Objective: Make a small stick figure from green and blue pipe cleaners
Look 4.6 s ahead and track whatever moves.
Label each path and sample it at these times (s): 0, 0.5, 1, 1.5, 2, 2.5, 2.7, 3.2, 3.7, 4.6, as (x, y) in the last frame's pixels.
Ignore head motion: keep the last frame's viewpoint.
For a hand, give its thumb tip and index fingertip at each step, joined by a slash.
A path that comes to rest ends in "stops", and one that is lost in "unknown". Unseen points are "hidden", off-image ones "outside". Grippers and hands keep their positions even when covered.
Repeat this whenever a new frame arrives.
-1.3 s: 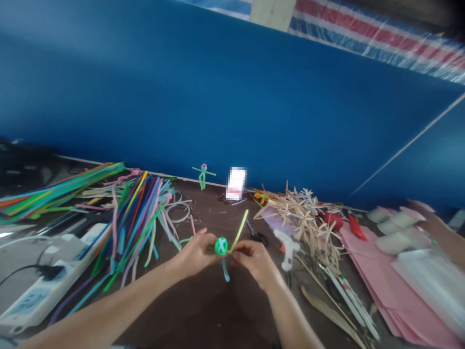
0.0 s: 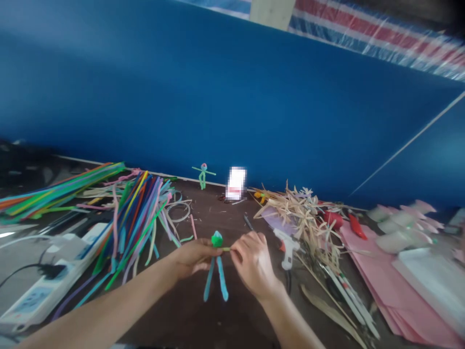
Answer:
left hand: (224, 252)/(224, 253) (217, 253)/(224, 258) (224, 254)/(221, 257) (224, 251)/(222, 253) (225, 256)/(219, 258) (221, 257)/(217, 259) (218, 257)/(217, 261) (219, 256)/(218, 257) (221, 252)/(218, 253) (222, 250)/(219, 252)
right hand: (234, 250)/(234, 253) (233, 253)/(233, 264) (233, 250)/(233, 254) (236, 252)/(229, 252) (230, 260)/(232, 262) (231, 256)/(233, 262) (231, 253)/(233, 271) (231, 251)/(231, 256) (234, 253)/(227, 257) (234, 250)/(234, 248)

